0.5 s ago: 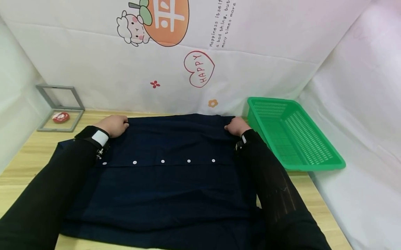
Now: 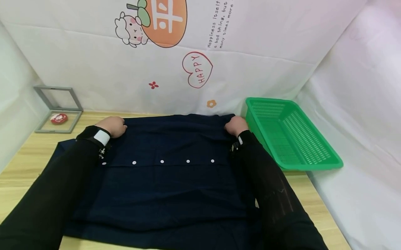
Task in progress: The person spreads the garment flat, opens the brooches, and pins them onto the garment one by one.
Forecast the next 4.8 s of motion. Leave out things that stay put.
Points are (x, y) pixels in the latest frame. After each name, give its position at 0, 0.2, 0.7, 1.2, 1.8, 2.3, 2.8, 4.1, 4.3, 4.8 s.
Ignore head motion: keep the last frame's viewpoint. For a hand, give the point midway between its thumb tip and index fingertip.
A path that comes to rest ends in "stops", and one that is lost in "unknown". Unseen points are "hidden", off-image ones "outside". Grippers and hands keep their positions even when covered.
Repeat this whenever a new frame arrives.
right hand: (232, 128) (233, 130) (235, 130) (228, 164) (244, 166) (249, 165) (247, 159) (223, 127) (219, 152) (231, 169)

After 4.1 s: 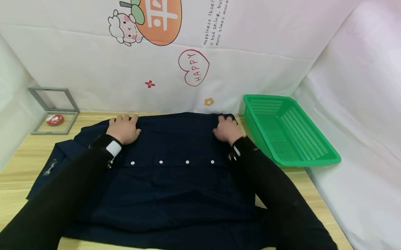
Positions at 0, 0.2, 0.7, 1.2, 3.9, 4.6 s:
left hand: (143, 124) (147, 135) unknown
right hand: (221, 125) (217, 150) (229, 167) (240, 179) (262, 220) (251, 222)

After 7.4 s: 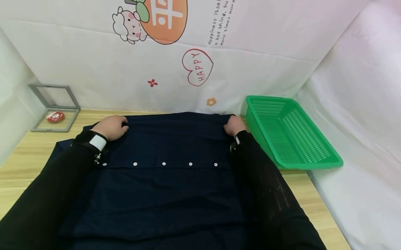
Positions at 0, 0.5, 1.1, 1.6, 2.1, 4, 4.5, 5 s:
left hand: (131, 125) (129, 126) (147, 130) (147, 134) (129, 139) stops
right hand: (232, 124) (229, 123) (187, 130) (210, 129) (191, 143) (233, 133) (224, 146) (229, 153)

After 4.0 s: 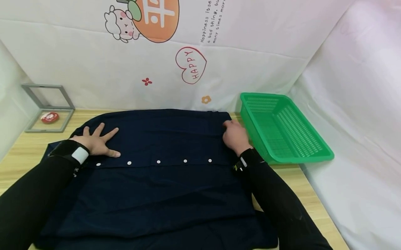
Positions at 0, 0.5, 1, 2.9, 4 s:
left hand: (122, 141) (122, 140) (122, 139) outside (94, 237)
right hand: (228, 130) (219, 143) (224, 149) (263, 243) (253, 215)

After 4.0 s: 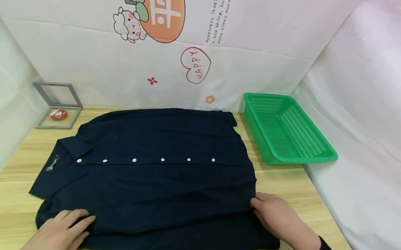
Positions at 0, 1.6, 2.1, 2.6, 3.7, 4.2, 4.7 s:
right hand: (256, 213) (256, 230) (256, 230) (255, 229) stops

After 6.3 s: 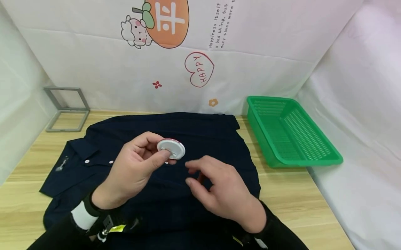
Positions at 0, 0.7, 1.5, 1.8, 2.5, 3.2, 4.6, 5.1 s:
round red brooch with white back: (171, 149) (186, 162) (188, 157) (191, 158) (189, 152) (191, 155) (188, 155) (178, 163)
left hand: (174, 149) (191, 165) (188, 160) (190, 163) (188, 157) (192, 163) (180, 164) (173, 170)
right hand: (189, 175) (198, 157) (194, 160) (197, 160) (198, 154) (201, 158) (192, 153) (187, 165)

